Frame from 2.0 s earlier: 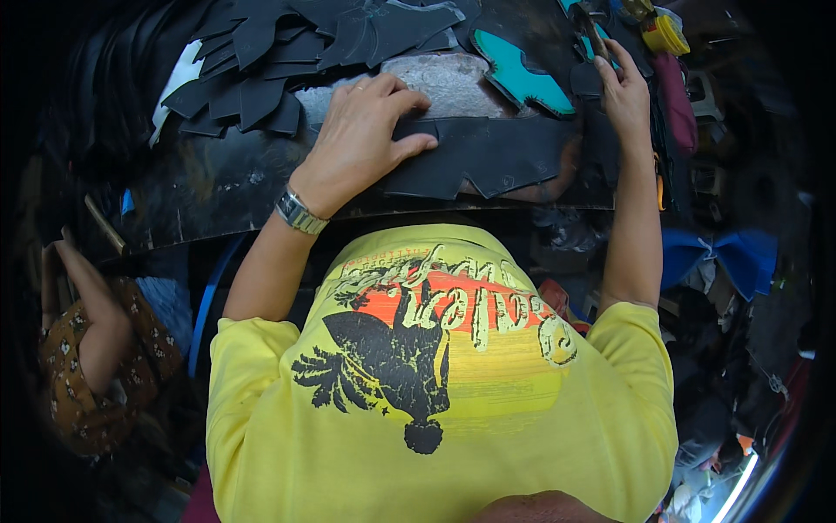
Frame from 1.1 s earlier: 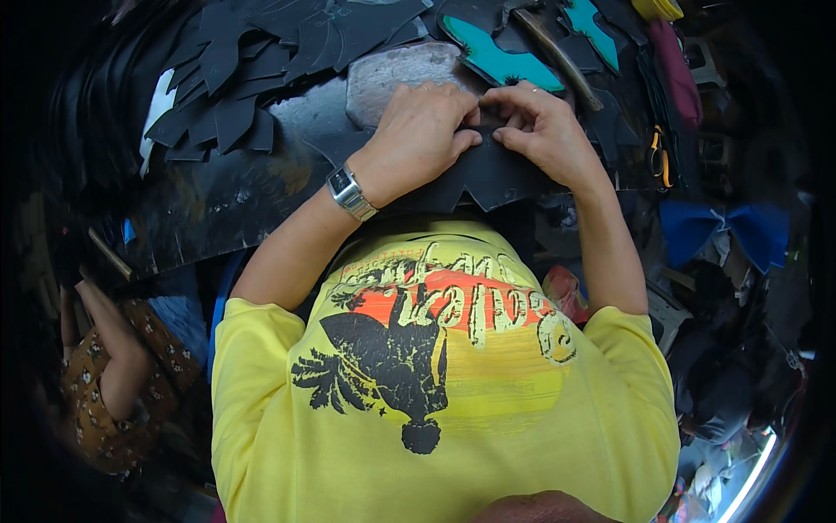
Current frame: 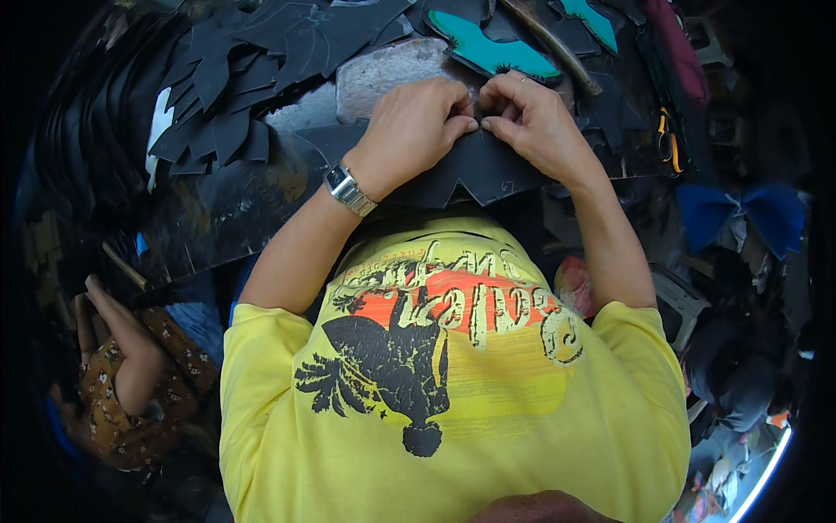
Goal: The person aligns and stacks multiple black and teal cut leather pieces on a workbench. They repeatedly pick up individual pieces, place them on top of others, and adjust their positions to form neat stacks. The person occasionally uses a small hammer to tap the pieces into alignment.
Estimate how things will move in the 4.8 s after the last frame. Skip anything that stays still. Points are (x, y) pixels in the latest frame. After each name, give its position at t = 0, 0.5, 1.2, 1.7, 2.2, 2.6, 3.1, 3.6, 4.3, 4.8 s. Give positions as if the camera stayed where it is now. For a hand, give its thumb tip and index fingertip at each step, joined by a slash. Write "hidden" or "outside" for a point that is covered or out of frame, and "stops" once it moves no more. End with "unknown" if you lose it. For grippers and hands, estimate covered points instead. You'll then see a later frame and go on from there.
hammer with wooden handle: (546, 38) (546, 38) (546, 38) (549, 3) (585, 122) (502, 151) (522, 108) (482, 131) (479, 122) (470, 148)
long notched black leather piece: (470, 163) (472, 165) (466, 158) (446, 154) (459, 152) (446, 147) (466, 140) (467, 144) (459, 145) (427, 147)
left hand: (470, 124)/(457, 115) (471, 129)/(461, 113) (473, 120)/(468, 75) (367, 190)/(329, 132) (373, 166)/(365, 128) (382, 149)/(375, 112) (385, 133)/(382, 98) (392, 115)/(394, 87) (380, 118)/(382, 94) (343, 134)/(343, 108)
right hand: (489, 123)/(485, 104) (491, 135)/(484, 109) (524, 65)/(524, 50) (562, 18)/outside (578, 176)/(580, 135) (520, 181)/(518, 134) (543, 156)/(545, 97) (508, 167)/(500, 118) (480, 184)/(468, 127) (495, 184)/(484, 139)

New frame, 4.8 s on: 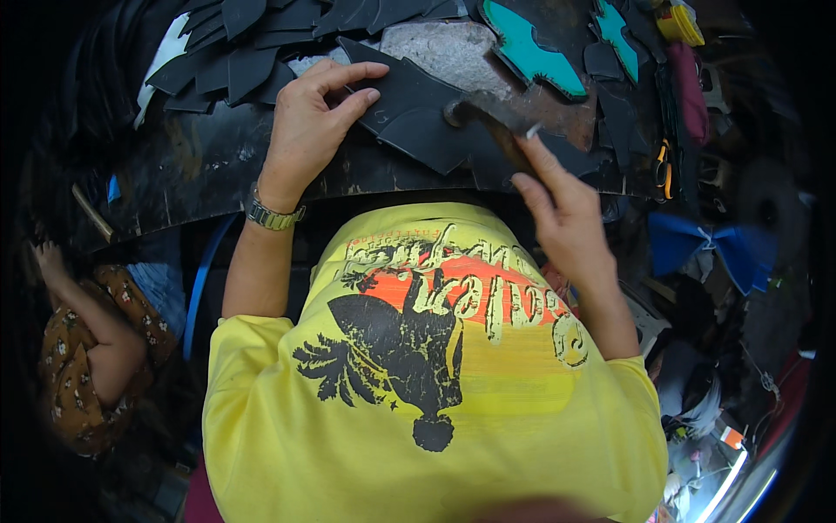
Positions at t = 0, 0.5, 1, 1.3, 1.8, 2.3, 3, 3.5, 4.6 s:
hammer with wooden handle: (506, 137) (546, 101) (563, 119) (530, 131) (526, 172) (514, 140) (523, 149) stops
long notched black leather piece: (457, 128) (462, 128) (429, 113) (423, 102) (417, 98) (314, 46) (691, 114) hidden hidden
left hand: (373, 97)/(380, 70) (398, 111)/(401, 73) (357, 97)/(359, 59) (353, 87)/(354, 50) (345, 84)/(347, 47) (173, 133)/(147, 132) (449, 133)/(478, 109) (477, 77)/(502, 52) (589, 101)/(587, 77)
right hand: (517, 177)/(515, 132) (565, 156)/(569, 107) (561, 184)/(580, 132) (548, 188)/(557, 136) (540, 213)/(545, 176) (544, 158)/(563, 119) (713, 132)/(716, 124) (539, 104)/(541, 57) (672, 145)/(661, 137)

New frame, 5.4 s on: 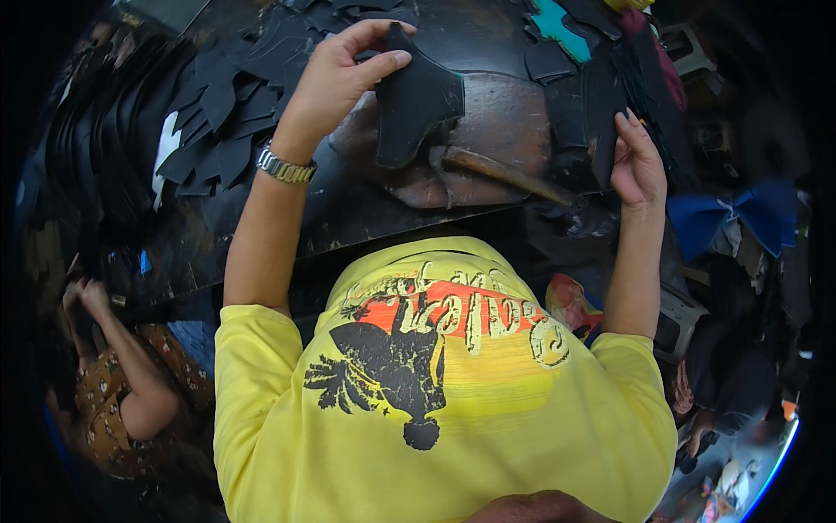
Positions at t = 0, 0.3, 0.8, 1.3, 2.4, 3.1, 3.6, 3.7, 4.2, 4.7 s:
hammer with wooden handle: (490, 169) (490, 169) (490, 169) (511, 98) (536, 102) stops
teal and black leather piece: (415, 98) (425, 99) (404, 106) (404, 106) (426, 113) stops
wing-shaped black leather piece: (601, 124) (503, 192) (430, 182) (404, 220) (407, 194) (402, 188) (402, 189) (402, 189) (408, 188) (410, 190)
left hand: (404, 59)/(414, 33) (435, 79)/(427, 28) (404, 181)/(400, 164) (390, 218)/(391, 189) (388, 182)/(380, 164) (380, 179)/(379, 157) (381, 179)/(381, 154) (384, 176)/(383, 150) (384, 189)/(392, 149) (389, 191)/(397, 149)
right hand: (620, 122)/(610, 104) (512, 180)/(510, 165) (505, 187)/(491, 146) (517, 109)/(503, 79) (436, 159)/(452, 144) (428, 151)/(445, 139) (429, 148)/(441, 134) (429, 149)/(441, 134) (438, 152)/(444, 134) (428, 144)/(434, 135)

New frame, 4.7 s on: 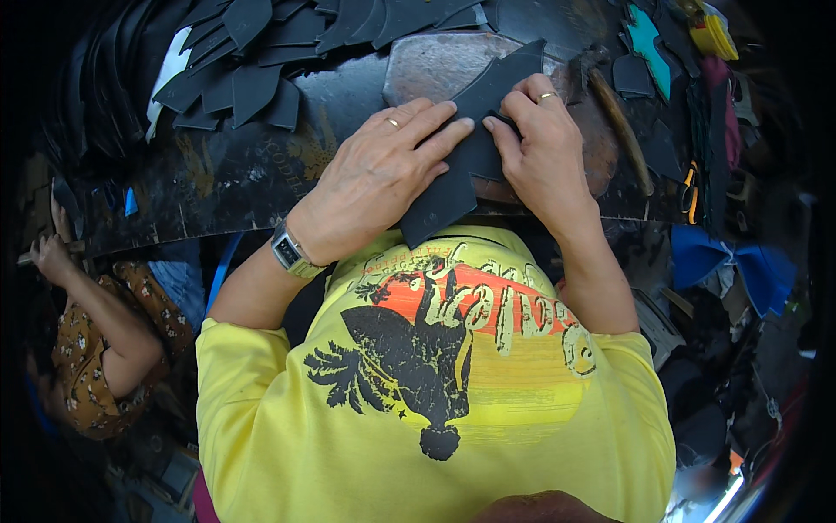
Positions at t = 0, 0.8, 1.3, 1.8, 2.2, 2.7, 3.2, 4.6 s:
teal and black leather piece: (499, 84) (519, 80) (515, 73) (511, 58) (517, 56) (545, 91) hidden hidden
wing-shaped black leather piece: (464, 170) (467, 175) (464, 175) (473, 166) (480, 161) (497, 176) (552, 177) (475, 138)
left hand: (439, 166)/(462, 121) (488, 134)/(505, 50) (478, 135)/(522, 98) (470, 131)/(514, 76) (469, 137)/(510, 86) (479, 154)/(514, 71) (535, 151)/(583, 143) (458, 124)/(479, 105)
right hand: (494, 123)/(505, 116) (513, 135)/(525, 128) (505, 154)/(512, 131) (510, 151)/(552, 115) (515, 145)/(531, 96) (550, 146)/(535, 136) (649, 149)/(665, 112) (617, 125)/(633, 102)

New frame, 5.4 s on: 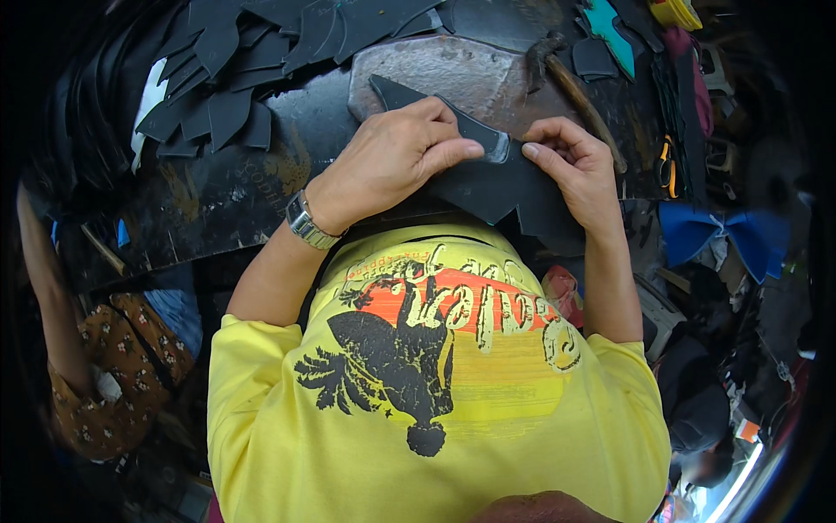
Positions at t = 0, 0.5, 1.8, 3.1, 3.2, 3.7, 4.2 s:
teal and black leather piece: (415, 99) (405, 102) (400, 101) (400, 92) (399, 92) (419, 98) (425, 106)
wing-shaped black leather piece: (473, 136) (471, 140) (469, 144) (468, 177) (469, 179) (465, 177) (458, 170)
pointed black leather piece: (525, 194) (516, 188) (513, 185) (527, 200) (527, 201) (508, 218) (567, 213)
left hand: (466, 159)/(456, 146) (474, 171)/(450, 155) (466, 165)/(447, 149) (459, 157)/(441, 144) (458, 155)/(440, 142) (444, 161)/(431, 146) (405, 150)/(412, 120)
right hand: (525, 150)/(525, 139) (515, 140)/(515, 133) (504, 141)/(507, 127) (490, 152)/(492, 124) (493, 149)/(493, 123) (496, 174)/(473, 144) (467, 201)/(470, 147)

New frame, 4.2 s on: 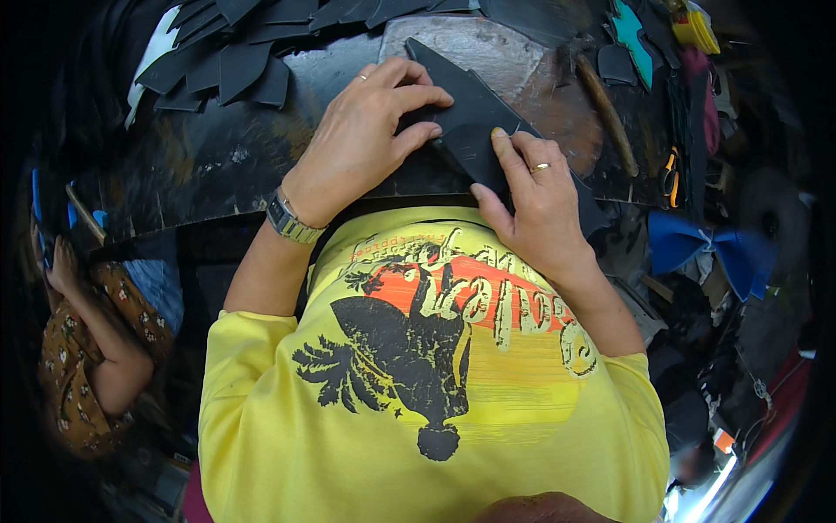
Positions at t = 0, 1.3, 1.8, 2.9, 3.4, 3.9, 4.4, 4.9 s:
hammer with wooden handle: (602, 105) (602, 105) (647, 75) (553, 165) (571, 132) (559, 158) (578, 134) (609, 123)
teal and black leather piece: (455, 85) (459, 99) (453, 96) (451, 97) (481, 108) (447, 109) hidden hidden
wing-shaped black leather piece: (481, 154) (487, 162) (490, 150) (484, 156) (495, 158) (487, 153) (441, 145) (424, 152)
pointed black leather piece: (585, 209) hidden (554, 195) (534, 198) (544, 195) (581, 149) (534, 142) (523, 131)
left hand: (428, 127)/(440, 98) (441, 140)/(449, 100) (429, 85)/(444, 53) (427, 83)/(439, 53) (479, 125)/(496, 78) (463, 140)/(456, 86) (443, 143)/(453, 102) (408, 147)/(414, 109)
right hand: (485, 187)/(496, 132) (512, 201)/(517, 137) (634, 105)/(644, 72) (545, 196)/(552, 154) (563, 164)/(575, 126) (554, 183)/(558, 152) (578, 163)/(588, 125) (582, 170)/(596, 127)

